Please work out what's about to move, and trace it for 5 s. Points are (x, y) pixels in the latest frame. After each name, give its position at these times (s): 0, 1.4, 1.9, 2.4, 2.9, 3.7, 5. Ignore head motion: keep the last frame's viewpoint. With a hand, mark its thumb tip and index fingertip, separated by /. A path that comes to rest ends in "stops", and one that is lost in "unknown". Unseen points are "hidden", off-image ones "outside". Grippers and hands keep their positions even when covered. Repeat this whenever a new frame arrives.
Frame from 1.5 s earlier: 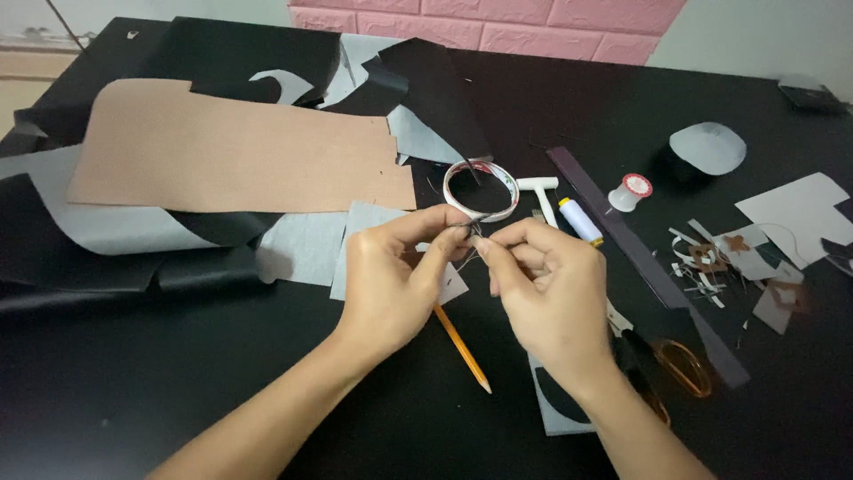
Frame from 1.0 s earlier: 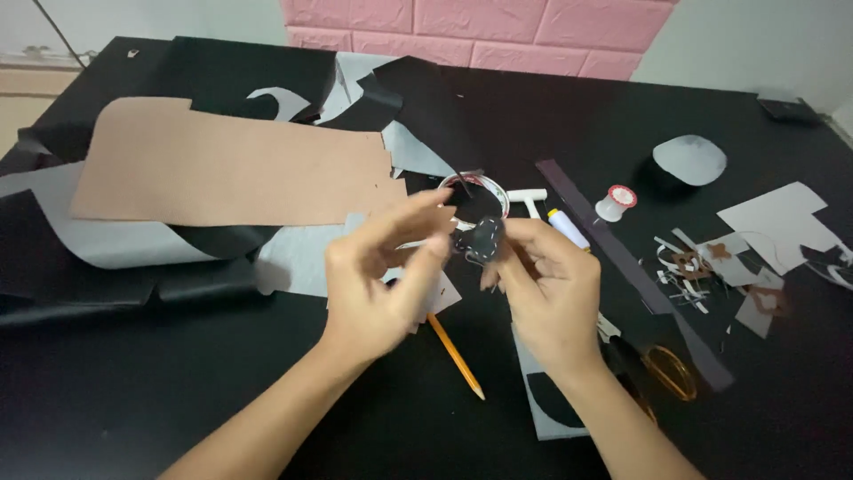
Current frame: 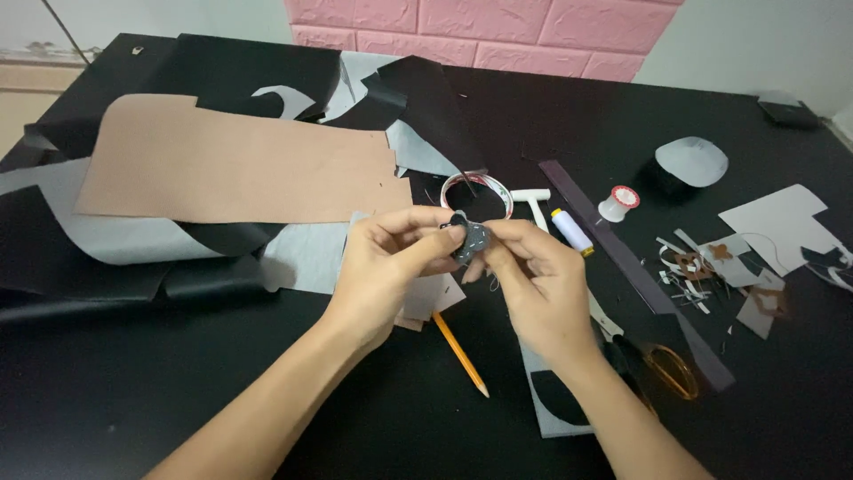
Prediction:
small black stitched leather flower piece: (469, 240) (478, 248) (399, 199) (348, 170) (444, 221) (467, 234) (471, 232)
sewing needle with white thread: hidden (477, 234) (559, 204) (565, 213) (491, 225) (472, 237) (474, 235)
left hand: (461, 232)/(466, 218) (477, 251)/(479, 232) (404, 203)/(393, 209) (340, 171)/(338, 170) (444, 222)/(441, 207) (462, 239)/(458, 225) (450, 241)/(466, 225)
right hand: (486, 243)/(463, 230) (478, 242)/(479, 230) (567, 187)/(570, 199) (573, 218)/(568, 219) (513, 224)/(501, 207) (482, 247)/(475, 236) (480, 248)/(465, 238)

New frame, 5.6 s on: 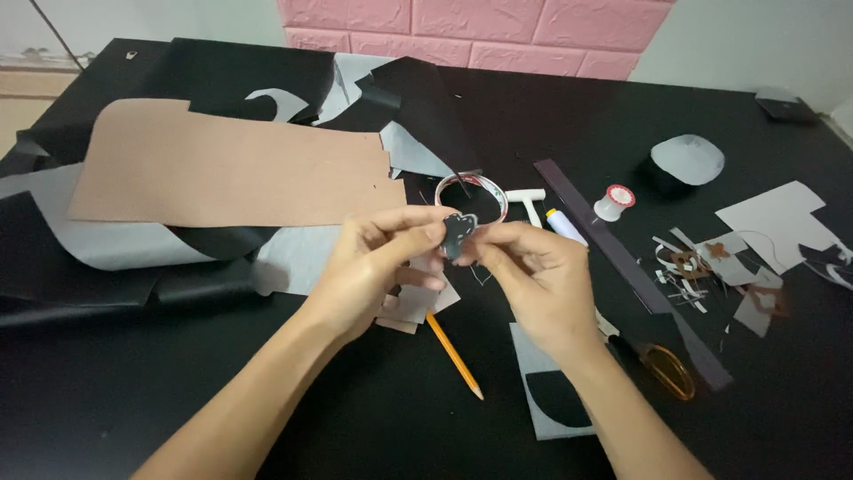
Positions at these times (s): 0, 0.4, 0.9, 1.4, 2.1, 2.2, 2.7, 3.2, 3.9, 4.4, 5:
small black stitched leather flower piece: (458, 232) (431, 206) (453, 258) (457, 245) (448, 234) (437, 219) (441, 220) (452, 224) (456, 229) (460, 238) (404, 204)
sewing needle with white thread: hidden hidden hidden hidden hidden hidden hidden hidden hidden (468, 234) (546, 200)
left hand: (441, 228)/(456, 212) (417, 212)/(436, 196) (442, 259)/(461, 233) (442, 247)/(451, 224) (430, 236)/(443, 211) (422, 225)/(435, 200) (424, 224)/(432, 199) (452, 243)/(453, 207) (453, 240)/(453, 222) (458, 242)/(456, 240) (418, 216)/(413, 216)
right hand: (475, 246)/(458, 237) (470, 253)/(473, 211) (452, 284)/(439, 256) (452, 281)/(441, 249) (453, 270)/(442, 264) (453, 270)/(445, 266) (461, 250)/(455, 229) (470, 244)/(458, 241) (475, 245)/(460, 220) (477, 234)/(467, 230) (556, 195)/(545, 200)

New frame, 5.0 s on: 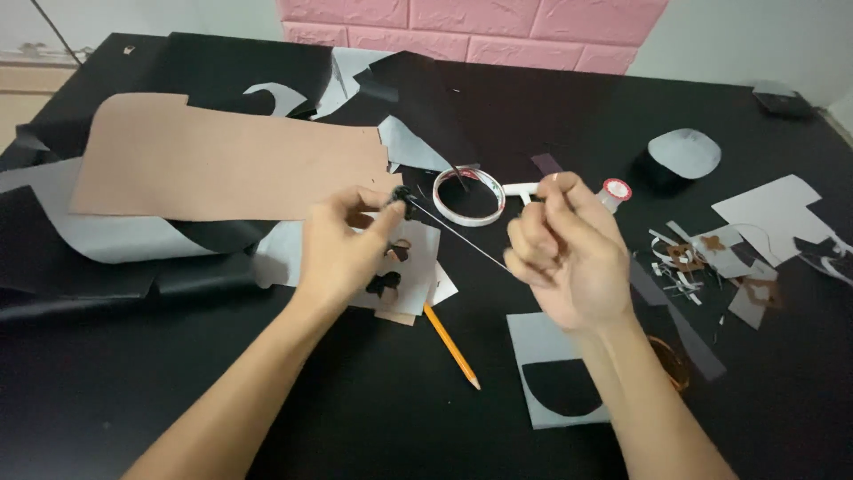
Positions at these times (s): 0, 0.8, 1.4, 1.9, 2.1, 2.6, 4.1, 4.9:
small black stitched leather flower piece: (401, 199) (347, 170) (443, 225) (448, 227) (446, 230) (434, 221) (442, 227) (449, 239)
sewing needle with white thread: (541, 195) (569, 200) (456, 229) (441, 248) (438, 259) (472, 235) (458, 231) (460, 240)
left hand: (415, 210)/(409, 211) (345, 171)/(339, 165) (440, 232)/(439, 214) (443, 231)/(443, 221) (459, 238)/(451, 210) (448, 225)/(444, 210) (447, 224)/(449, 211) (436, 239)/(453, 228)
right hand: (551, 190)/(540, 194) (577, 204)/(567, 202) (468, 243)/(463, 233) (447, 265)/(436, 263) (444, 269)/(435, 265) (489, 260)/(465, 224) (476, 244)/(454, 230) (475, 251)/(458, 241)

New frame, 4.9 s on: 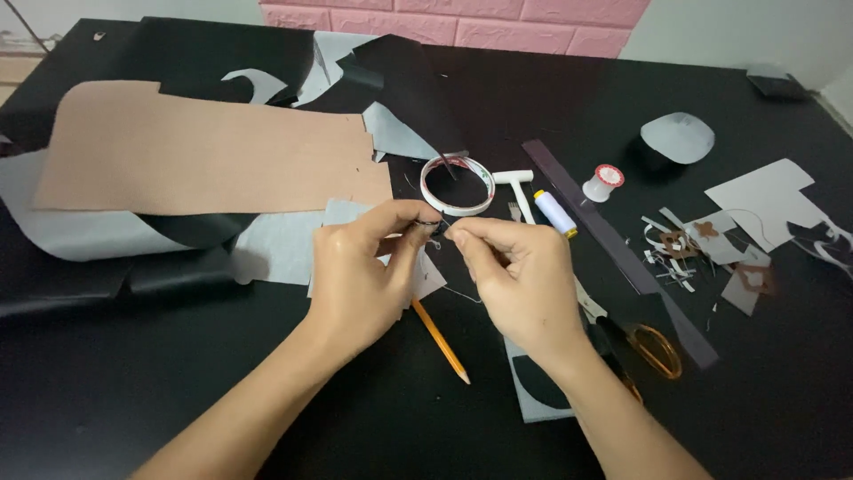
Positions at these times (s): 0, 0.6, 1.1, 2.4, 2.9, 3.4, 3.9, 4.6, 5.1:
left hand: (421, 227)/(438, 215) (413, 219)/(433, 204) (415, 225)/(433, 208) (417, 219)/(433, 204) (419, 234)/(455, 232) (411, 223)/(425, 237) (419, 240)/(437, 239) (420, 220)/(420, 202) (435, 221)/(429, 209)
right hand: (462, 238)/(444, 229) (465, 222)/(443, 222) (462, 224)/(441, 214) (462, 239)/(442, 217) (462, 247)/(440, 222) (455, 229)/(438, 206) (464, 229)/(440, 222) (457, 230)/(445, 219) (461, 217)/(451, 209)

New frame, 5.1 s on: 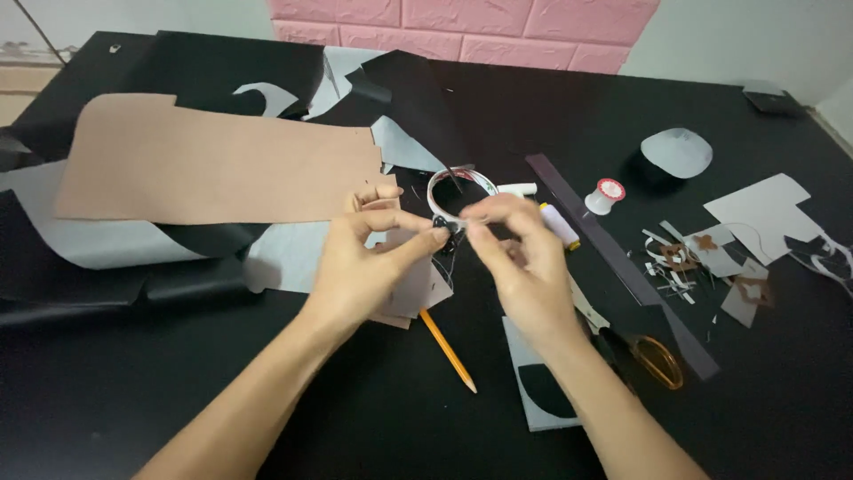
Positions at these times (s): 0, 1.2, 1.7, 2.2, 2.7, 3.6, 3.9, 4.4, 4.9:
small black stitched leather flower piece: (448, 232) (404, 198) (354, 175) (442, 232) (437, 242) (462, 226) (450, 223) (444, 236) (439, 237)
sewing needle with white thread: (460, 223) (522, 192) (568, 199) (452, 232) (466, 228) (473, 221) (471, 218) (459, 224) (450, 235)
left hand: (444, 232)/(438, 220) (387, 202)/(385, 204) (352, 176)/(346, 180) (434, 232)/(445, 230) (427, 231)/(439, 248) (460, 224)/(464, 221) (437, 233)/(446, 242) (434, 241)/(439, 252) (426, 242)/(432, 251)
right hand: (469, 228)/(460, 220) (533, 192)/(525, 199) (573, 204)/(566, 207) (458, 243)/(449, 238) (485, 220)/(468, 225) (481, 225)/(469, 216) (482, 222)/(457, 220) (473, 234)/(462, 223) (466, 239)/(448, 228)

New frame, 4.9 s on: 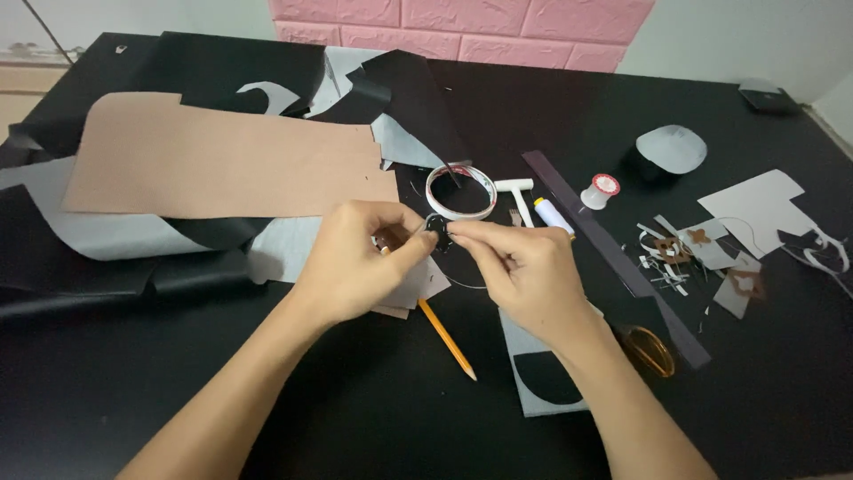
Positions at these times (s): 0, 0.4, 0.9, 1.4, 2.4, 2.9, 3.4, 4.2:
small black stitched leather flower piece: (437, 232) (437, 235) (433, 227) (434, 225) (429, 223) (334, 159) (331, 150) (390, 171)
sewing needle with white thread: (448, 229) (451, 231) hidden hidden hidden (530, 190) (593, 177) (698, 177)
left hand: (425, 236)/(430, 245) (426, 239)/(428, 255) (422, 225)/(427, 248) (420, 223)/(424, 251) (418, 220)/(418, 242) (324, 163)/(326, 176) (320, 154)/(331, 165) (394, 186)/(394, 148)
right hand: (464, 233)/(445, 222) (467, 239)/(454, 225) (486, 248)/(473, 213) (452, 252)/(439, 207) (456, 245)/(435, 220) (534, 190)/(530, 194) (601, 182)/(605, 181) (697, 169)/(701, 153)

